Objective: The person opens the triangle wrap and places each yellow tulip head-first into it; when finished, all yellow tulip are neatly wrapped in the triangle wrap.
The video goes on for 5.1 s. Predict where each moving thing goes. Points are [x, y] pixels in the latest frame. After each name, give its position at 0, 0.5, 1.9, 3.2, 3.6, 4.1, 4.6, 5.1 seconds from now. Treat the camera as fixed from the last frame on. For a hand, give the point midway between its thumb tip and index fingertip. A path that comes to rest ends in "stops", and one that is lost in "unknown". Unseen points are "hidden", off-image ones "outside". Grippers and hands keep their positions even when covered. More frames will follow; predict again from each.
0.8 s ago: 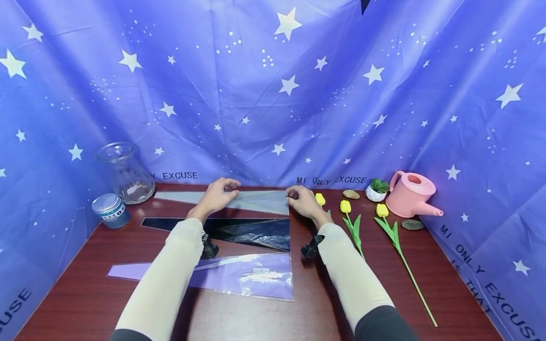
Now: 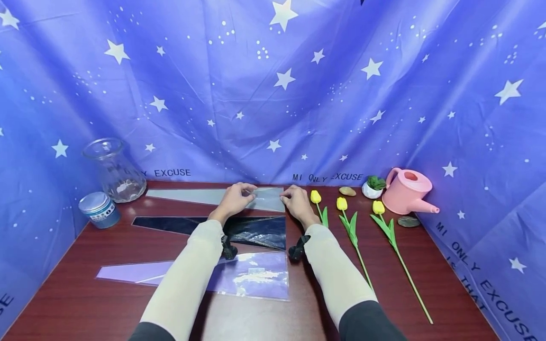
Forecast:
yellow tulip: [326, 225] [326, 225] [326, 225] [331, 243] [333, 237] [338, 194] [335, 180] [332, 177]
right hand: [283, 198] [284, 198] [338, 222] [336, 250] [338, 242] [337, 201] [333, 184] [328, 179]

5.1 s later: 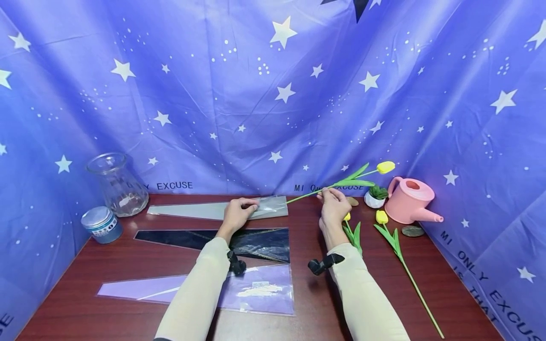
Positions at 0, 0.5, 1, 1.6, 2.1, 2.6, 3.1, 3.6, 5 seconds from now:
yellow tulip: [334, 186] [313, 194] [305, 198] [301, 201] [296, 203] [294, 207] [294, 207] [294, 208] [288, 209]
right hand: [330, 189] [308, 196] [298, 201] [294, 203] [292, 205] [312, 194] [332, 194] [329, 199] [319, 205]

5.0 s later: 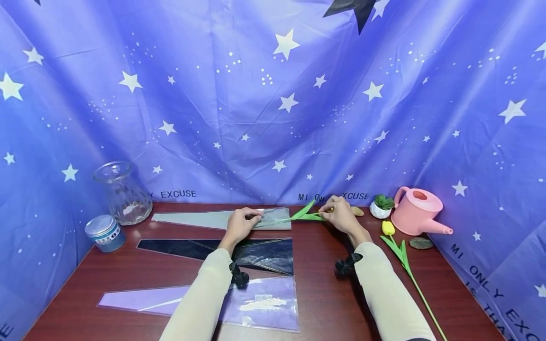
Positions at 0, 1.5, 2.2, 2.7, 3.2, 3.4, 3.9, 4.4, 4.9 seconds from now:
yellow tulip: [292, 218] [276, 220] [264, 223] [263, 223] [259, 222] [257, 222] [251, 221] [245, 222] [241, 222]
right hand: [323, 214] [306, 220] [299, 222] [314, 222] [307, 218] [302, 218] [295, 219] [288, 220] [285, 219]

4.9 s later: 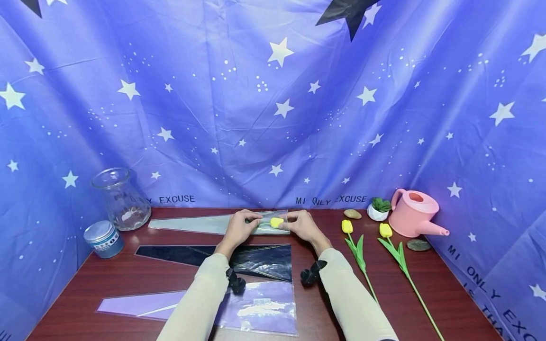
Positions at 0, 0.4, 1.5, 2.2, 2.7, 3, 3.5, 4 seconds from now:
left hand: [265, 220] [264, 218] [265, 254] [264, 259] stops
right hand: [282, 222] [296, 220] [290, 260] [291, 258] [289, 252] [289, 249] [331, 257] [377, 279]

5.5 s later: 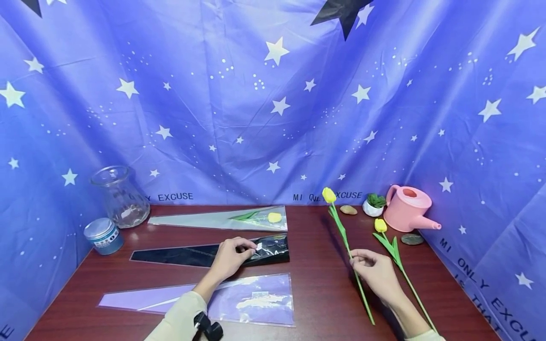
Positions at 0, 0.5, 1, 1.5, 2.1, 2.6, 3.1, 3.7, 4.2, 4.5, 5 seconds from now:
yellow tulip: [349, 251] [336, 231] [339, 225] [340, 220] [318, 231] [306, 238] [304, 240] [304, 258] stops
right hand: [356, 261] [336, 240] [334, 232] [336, 225] [312, 237] [298, 243] [294, 245] [315, 237] [350, 235] [348, 248] [345, 257]

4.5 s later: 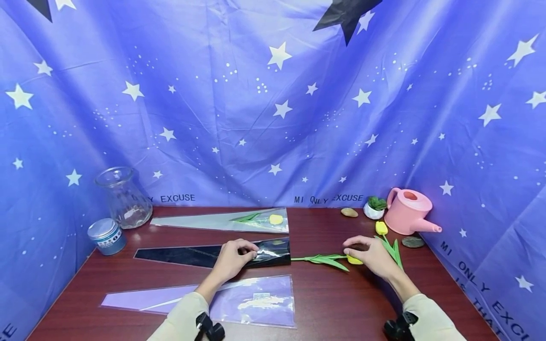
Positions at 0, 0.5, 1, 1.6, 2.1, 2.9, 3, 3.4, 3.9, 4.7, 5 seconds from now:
yellow tulip: [305, 259] [304, 258] [301, 257] [286, 253] [274, 253] [260, 256] [259, 256] [259, 256] [257, 256] [240, 255] [236, 255]
right hand: [349, 250] [346, 259] [343, 259] [324, 251] [313, 250] [298, 253] [297, 252] [308, 250] [308, 251] [287, 251] [283, 249]

